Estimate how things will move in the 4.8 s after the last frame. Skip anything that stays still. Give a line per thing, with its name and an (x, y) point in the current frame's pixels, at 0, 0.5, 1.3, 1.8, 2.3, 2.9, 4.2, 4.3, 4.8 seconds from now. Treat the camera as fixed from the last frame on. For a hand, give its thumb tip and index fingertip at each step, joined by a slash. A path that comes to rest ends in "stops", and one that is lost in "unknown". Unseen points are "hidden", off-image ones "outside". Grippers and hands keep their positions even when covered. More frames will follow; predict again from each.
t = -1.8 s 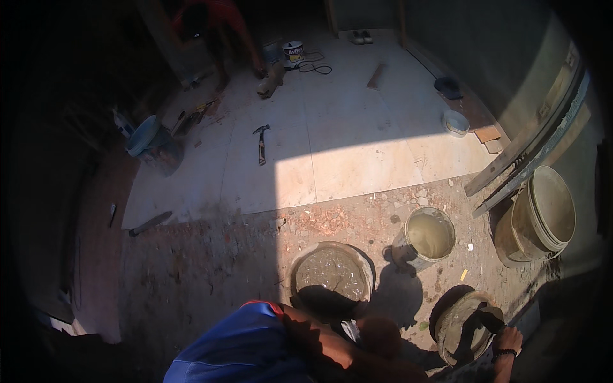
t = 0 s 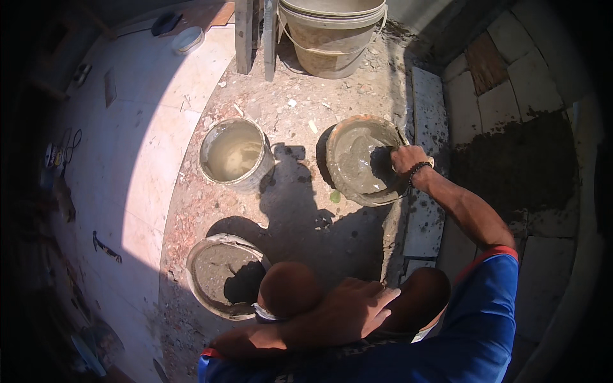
metal trowel with wooden handle: (385, 159) (446, 160) (421, 182) (367, 206) (411, 146) (381, 212) (419, 144) (370, 125) (333, 164)
left hand: (388, 314)/(396, 289) (401, 267)/(408, 250) (353, 143)/(355, 130) (339, 143)/(329, 135) (331, 147)/(329, 139) (349, 146)/(347, 135) (338, 221)/(342, 207) (345, 245)/(349, 230) (325, 248)/(326, 232)
right hand: (401, 159)/(403, 161) (459, 188)/(460, 183) (439, 208)/(441, 204) (368, 230)/(372, 231) (419, 182)/(422, 170) (416, 212)/(408, 205) (449, 178)/(458, 169) (406, 148)/(414, 140) (363, 148)/(360, 143)

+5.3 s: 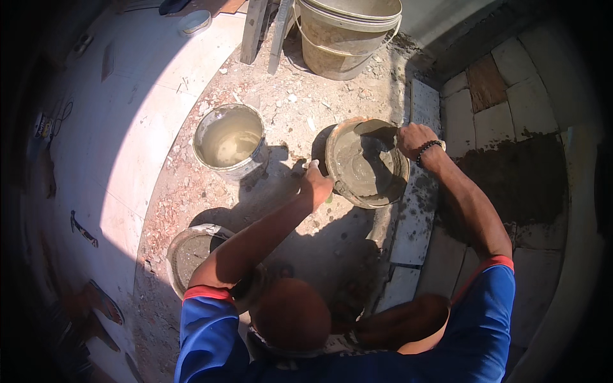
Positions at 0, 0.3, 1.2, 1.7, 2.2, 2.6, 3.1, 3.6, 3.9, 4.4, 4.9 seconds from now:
metal trowel with wooden handle: (381, 135) (374, 162) (404, 127) (457, 194) (398, 210) (364, 239) (377, 218) (369, 222) (376, 227) (378, 227) (381, 240)
orange-rimmed mortar bucket with wire handle: (367, 163) (367, 163) (365, 162) (387, 204) (359, 231) stops
left hand: (328, 177)/(313, 159) (316, 196)/(296, 179) (391, 189)/(385, 189) (411, 180)/(400, 185) (361, 187)/(358, 186) (316, 166)/(310, 147) (341, 183)/(338, 165) (364, 244)/(357, 217) (384, 331)/(387, 299) (341, 361)/(354, 348) (337, 371)/(350, 357)
right hand: (403, 140)/(406, 140) (397, 173)/(399, 172) (425, 158)/(428, 159) (471, 233)/(476, 228) (408, 241)/(409, 237) (390, 261)/(390, 256) (389, 232)/(391, 234) (376, 234)/(375, 233) (386, 231)/(385, 230) (397, 234)/(400, 231) (395, 248)/(402, 246)

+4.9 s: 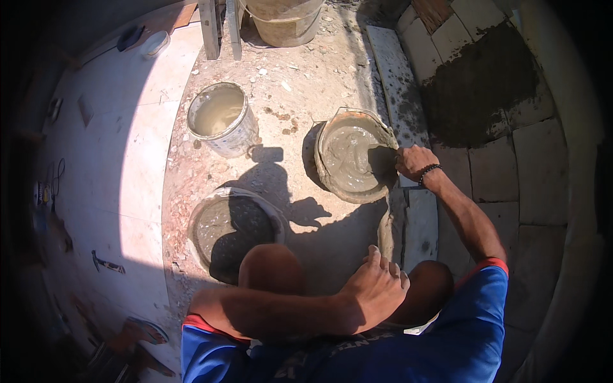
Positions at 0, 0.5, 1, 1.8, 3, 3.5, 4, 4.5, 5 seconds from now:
metal trowel with wooden handle: (384, 161) (367, 165) (367, 161) (438, 144) (365, 166) (395, 154) (528, 143) (394, 149) (367, 163)
left hand: (384, 292)/(393, 273) (377, 291)/(384, 273) (379, 289)/(389, 272) (368, 300)/(382, 276) (385, 288)/(385, 274) (382, 292)/(389, 272) (383, 294)/(391, 274) (386, 291)/(389, 279) (378, 287)/(379, 273)
right hand: (400, 164)/(406, 161) (394, 183)/(402, 180) (392, 181)/(400, 178) (452, 168)/(451, 173) (394, 189)/(398, 181) (431, 197)/(438, 177) (522, 177)/(525, 174) (418, 165)/(418, 162) (392, 189)/(397, 179)

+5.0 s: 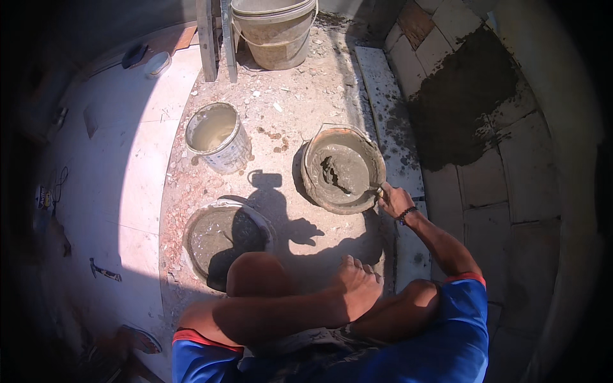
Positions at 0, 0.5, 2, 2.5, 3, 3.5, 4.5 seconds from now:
metal trowel with wooden handle: (354, 178) (377, 143) (350, 182) (368, 150) (491, 113) (385, 169) (355, 166)
left hand: (364, 293)/(365, 280) (367, 296)/(372, 277) (372, 291)/(372, 286) (366, 293)/(373, 273) (379, 298)/(386, 279) (374, 293)/(377, 282) (370, 294)/(375, 275)
right hand: (380, 201)/(384, 191) (412, 183)/(421, 167) (375, 201)/(376, 188) (403, 188)/(410, 171) (514, 156)/(512, 153) (422, 188)/(422, 175) (385, 197)/(390, 184)

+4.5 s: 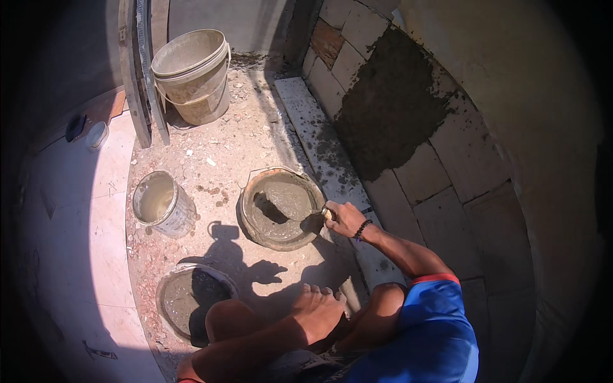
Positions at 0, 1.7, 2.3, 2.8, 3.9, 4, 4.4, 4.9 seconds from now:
metal trowel with wooden handle: (292, 202) (299, 219) (284, 206) (314, 100) (311, 190) (308, 194) (300, 223) (289, 216)
right hand: (328, 223)/(330, 210) (313, 223)/(311, 214) (325, 225)/(328, 213) (370, 146)/(376, 121) (341, 196)/(341, 195) (331, 194)/(333, 195) (313, 226)/(311, 219) (320, 233)/(322, 222)

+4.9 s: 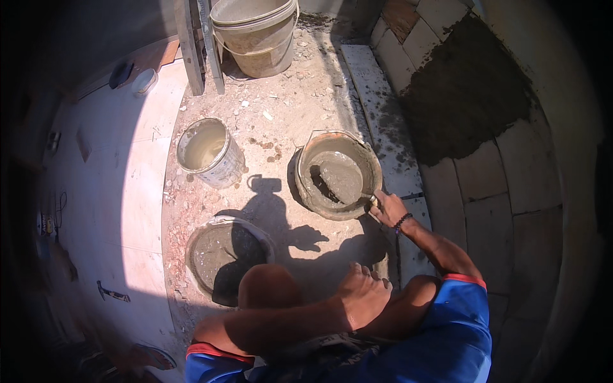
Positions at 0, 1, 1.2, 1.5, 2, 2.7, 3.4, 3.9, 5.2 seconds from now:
metal trowel with wooden handle: (345, 184) (417, 175) (482, 154) (385, 186) (347, 192) (345, 177) (445, 170) (351, 187) (481, 167)
left hand: (373, 297)/(375, 286) (363, 319)/(375, 299) (361, 321)/(371, 300) (371, 310)/(382, 290) (371, 315)/(376, 295) (368, 317)/(378, 296) (372, 306)/(380, 289) (364, 315)/(370, 298) (372, 319)/(380, 296)
right hand: (373, 207)/(376, 197) (439, 199)/(439, 199) (483, 183)/(487, 180) (421, 204)/(420, 196) (361, 200)/(360, 191) (384, 213)/(387, 194) (471, 204)/(473, 192) (368, 184)/(369, 181) (499, 207)/(497, 200)

